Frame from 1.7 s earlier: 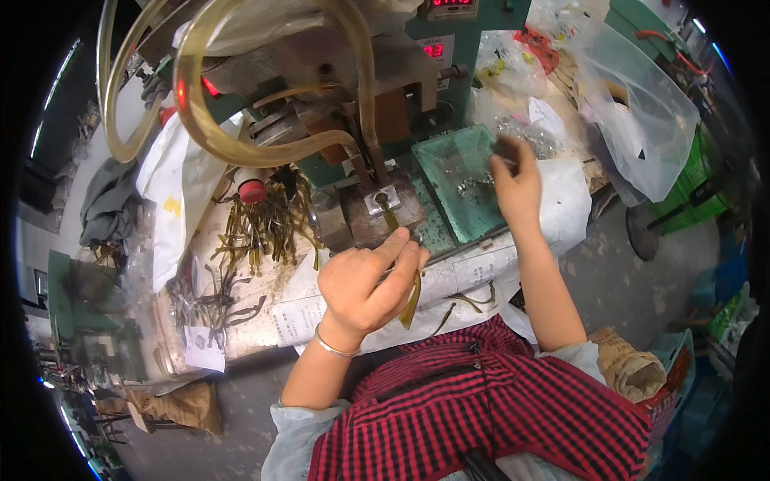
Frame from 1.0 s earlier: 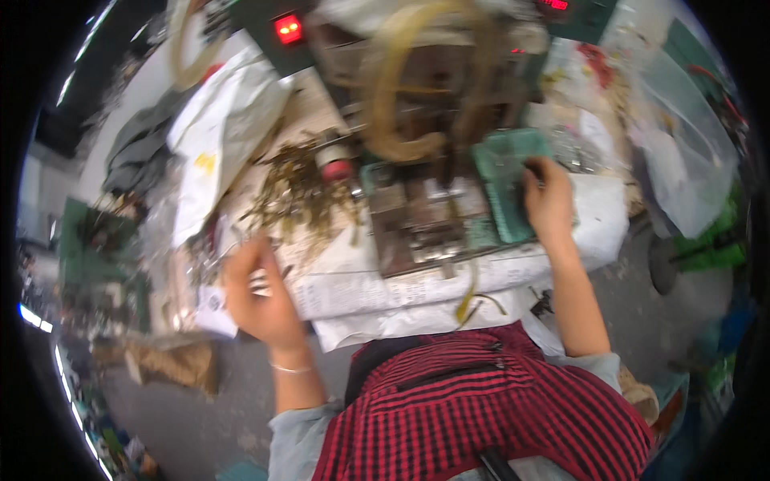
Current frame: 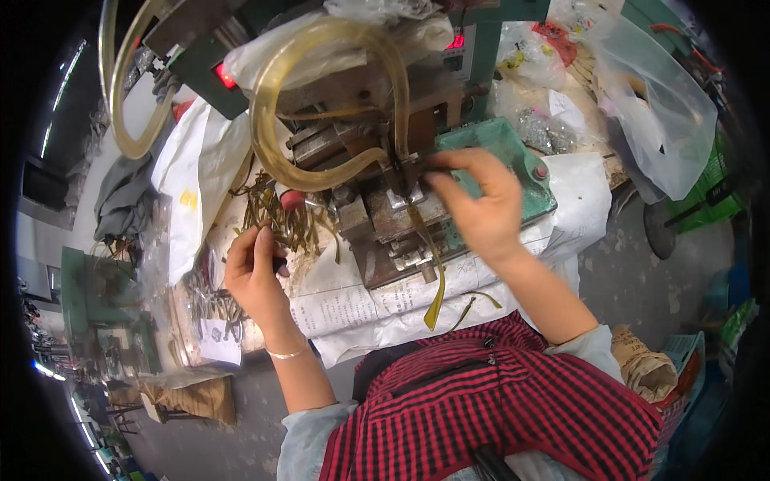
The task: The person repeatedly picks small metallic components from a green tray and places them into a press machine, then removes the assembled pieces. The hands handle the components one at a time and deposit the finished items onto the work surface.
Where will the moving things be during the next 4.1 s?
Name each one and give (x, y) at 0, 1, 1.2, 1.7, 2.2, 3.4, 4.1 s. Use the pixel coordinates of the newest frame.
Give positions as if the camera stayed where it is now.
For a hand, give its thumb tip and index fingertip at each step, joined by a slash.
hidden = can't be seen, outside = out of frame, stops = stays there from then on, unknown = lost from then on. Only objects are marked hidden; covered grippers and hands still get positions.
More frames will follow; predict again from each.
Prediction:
olive plastic eyeglass temple: (265, 231) (434, 262) (434, 254) (434, 254) (434, 254) hidden hidden
olive plastic eyeglass temple: hidden hidden hidden hidden (288, 220) (435, 254) (440, 251)
left hand: (266, 234)/(264, 229) (436, 246)/(435, 247) (431, 272)/(428, 264) (319, 236)/(319, 225) (289, 224)/(292, 223) (435, 247)/(436, 244) (314, 209)/(317, 199)
right hand: (436, 179)/(438, 158) (512, 188)/(512, 175) (501, 193)/(505, 187) (498, 184)/(500, 177) (455, 182)/(452, 166) (498, 197)/(502, 189) (502, 184)/(502, 176)

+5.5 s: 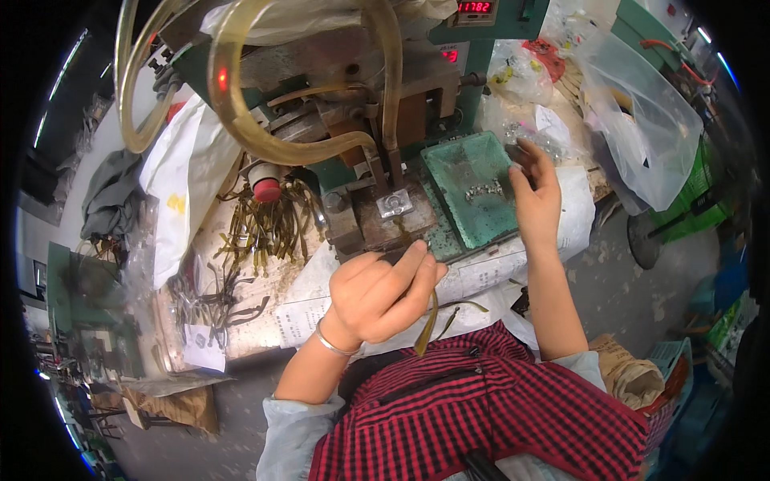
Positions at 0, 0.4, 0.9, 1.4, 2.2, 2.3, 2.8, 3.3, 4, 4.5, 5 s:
olive plastic eyeglass temple: (432, 289) (419, 271) (425, 267) (424, 264) (424, 264) (424, 264) hidden hidden hidden hidden hidden
olive plastic eyeglass temple: hidden hidden hidden hidden hidden hidden (234, 277) (231, 218) (421, 266) stops
left hand: (433, 264)/(428, 262) (424, 257)/(421, 249) (426, 251)/(424, 246) (300, 224)/(297, 220) (314, 207)/(294, 216) (313, 198)/(297, 207) (249, 260)/(239, 253) (267, 187)/(252, 184) (421, 241)/(420, 241) (278, 252)/(275, 246) (281, 216)/(276, 217)
right hand: (506, 171)/(515, 141) (489, 181)/(484, 160) (491, 213)/(491, 203) (506, 197)/(503, 190) (436, 192)/(434, 176) (412, 189)/(416, 167) (394, 201)/(414, 165) (385, 203)/(403, 162) (498, 197)/(499, 190) (500, 197)/(501, 190) (533, 215)/(533, 205)

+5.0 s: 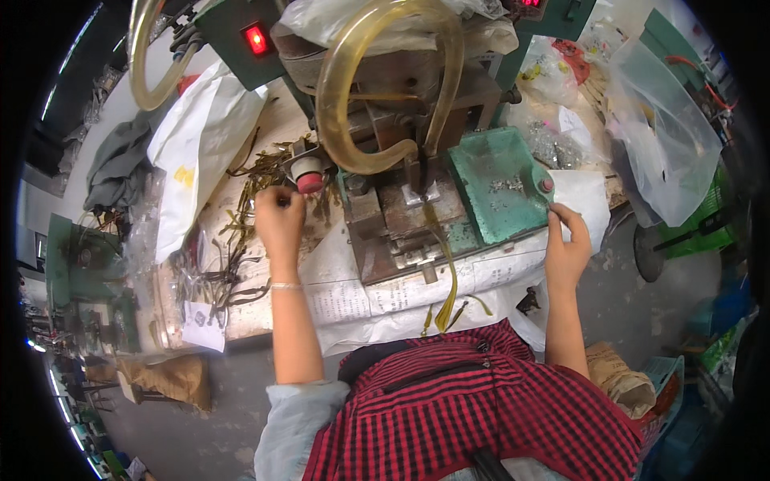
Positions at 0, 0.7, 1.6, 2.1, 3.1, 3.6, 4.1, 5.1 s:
olive plastic eyeglass temple: hidden (289, 222) (444, 259) (450, 263) (450, 263) hidden hidden hidden
olive plastic eyeglass temple: hidden hidden hidden hidden (296, 216) (447, 261) (444, 255) (444, 255)
left hand: (293, 194)/(287, 195) (280, 225)/(278, 216) (445, 254)/(449, 245) (279, 190)/(281, 181) (277, 223)/(274, 216) (450, 242)/(449, 240) (427, 282)/(427, 270) (295, 193)/(296, 188)
right hand: (551, 216)/(552, 207) (425, 183)/(442, 147) (509, 209)/(514, 200) (510, 179)/(508, 169) (425, 183)/(443, 142) (526, 169)/(539, 143) (500, 207)/(506, 205) (444, 180)/(447, 156)

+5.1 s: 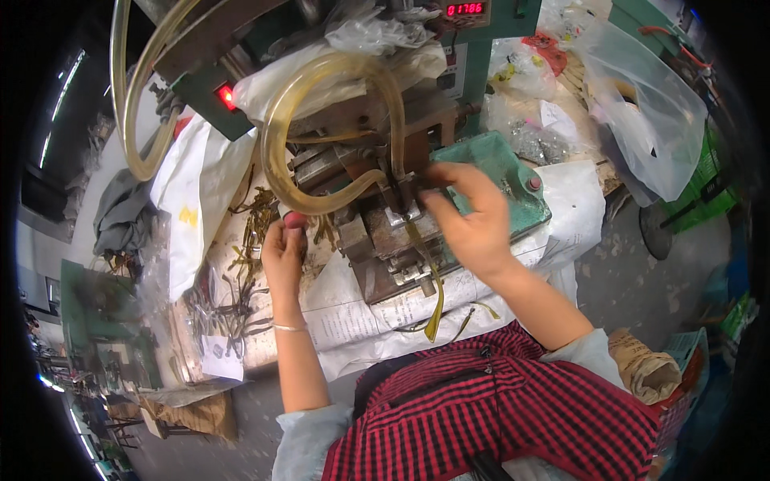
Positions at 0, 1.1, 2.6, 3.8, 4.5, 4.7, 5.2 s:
olive plastic eyeglass temple: hidden hidden (261, 224) (439, 270) stops
left hand: (296, 224)/(297, 219) (436, 258)/(430, 259) (264, 221)/(269, 215) (441, 257)/(441, 255) (263, 257)/(255, 261) (295, 245)/(288, 251) (303, 234)/(303, 233)
right hand: (430, 197)/(428, 174) (489, 214)/(494, 204) (416, 199)/(428, 161) (503, 204)/(503, 196) (500, 198)/(500, 187) (522, 203)/(521, 193) (422, 197)/(424, 180)

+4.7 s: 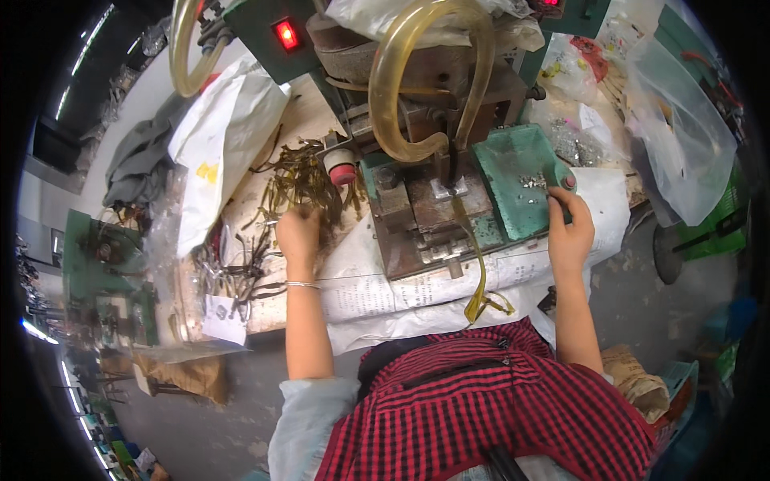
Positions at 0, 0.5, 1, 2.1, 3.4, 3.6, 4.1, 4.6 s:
olive plastic eyeglass temple: hidden (312, 202) (432, 250) (484, 247) hidden hidden hidden hidden
olive plastic eyeglass temple: hidden hidden hidden hidden (308, 216) (312, 223) (477, 255) (476, 257)
left hand: (317, 212)/(308, 218) (329, 200)/(329, 199) (447, 259)/(450, 249) (263, 222)/(261, 217) (317, 214)/(306, 208) (312, 218)/(299, 197) (481, 240)/(482, 238) (460, 260)/(466, 248)
right hand: (554, 201)/(555, 191) (466, 176)/(471, 159) (468, 213)/(482, 146) (538, 187)/(535, 177) (513, 200)/(520, 159) (543, 215)/(547, 202) (551, 173)/(551, 168) (530, 202)/(536, 194)

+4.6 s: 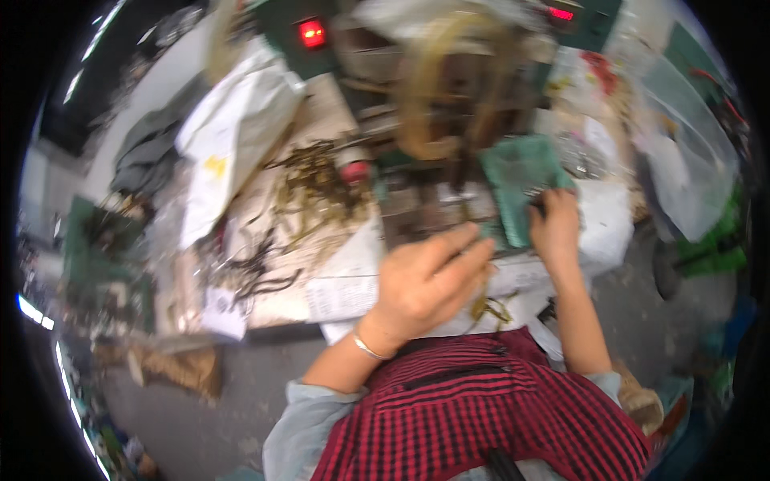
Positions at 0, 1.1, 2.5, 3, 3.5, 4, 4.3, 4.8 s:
olive plastic eyeglass temple: hidden (306, 171) (485, 255) (485, 255) (485, 255) hidden hidden hidden
olive plastic eyeglass temple: hidden hidden hidden hidden hidden (427, 242) (460, 257) (462, 257)
left hand: (466, 260)/(473, 248) (300, 179)/(301, 171) (391, 264)/(391, 250) (290, 225)/(275, 228) (311, 241)/(301, 220) (446, 238)/(444, 237) (480, 222)/(474, 213) (484, 221)/(476, 213)
right hand: (536, 211)/(541, 203) (501, 187)/(503, 172) (551, 213)/(554, 210) (559, 213)/(561, 203) (491, 182)/(495, 169) (469, 212)/(487, 157) (548, 173)/(554, 140) (556, 205)/(559, 191)

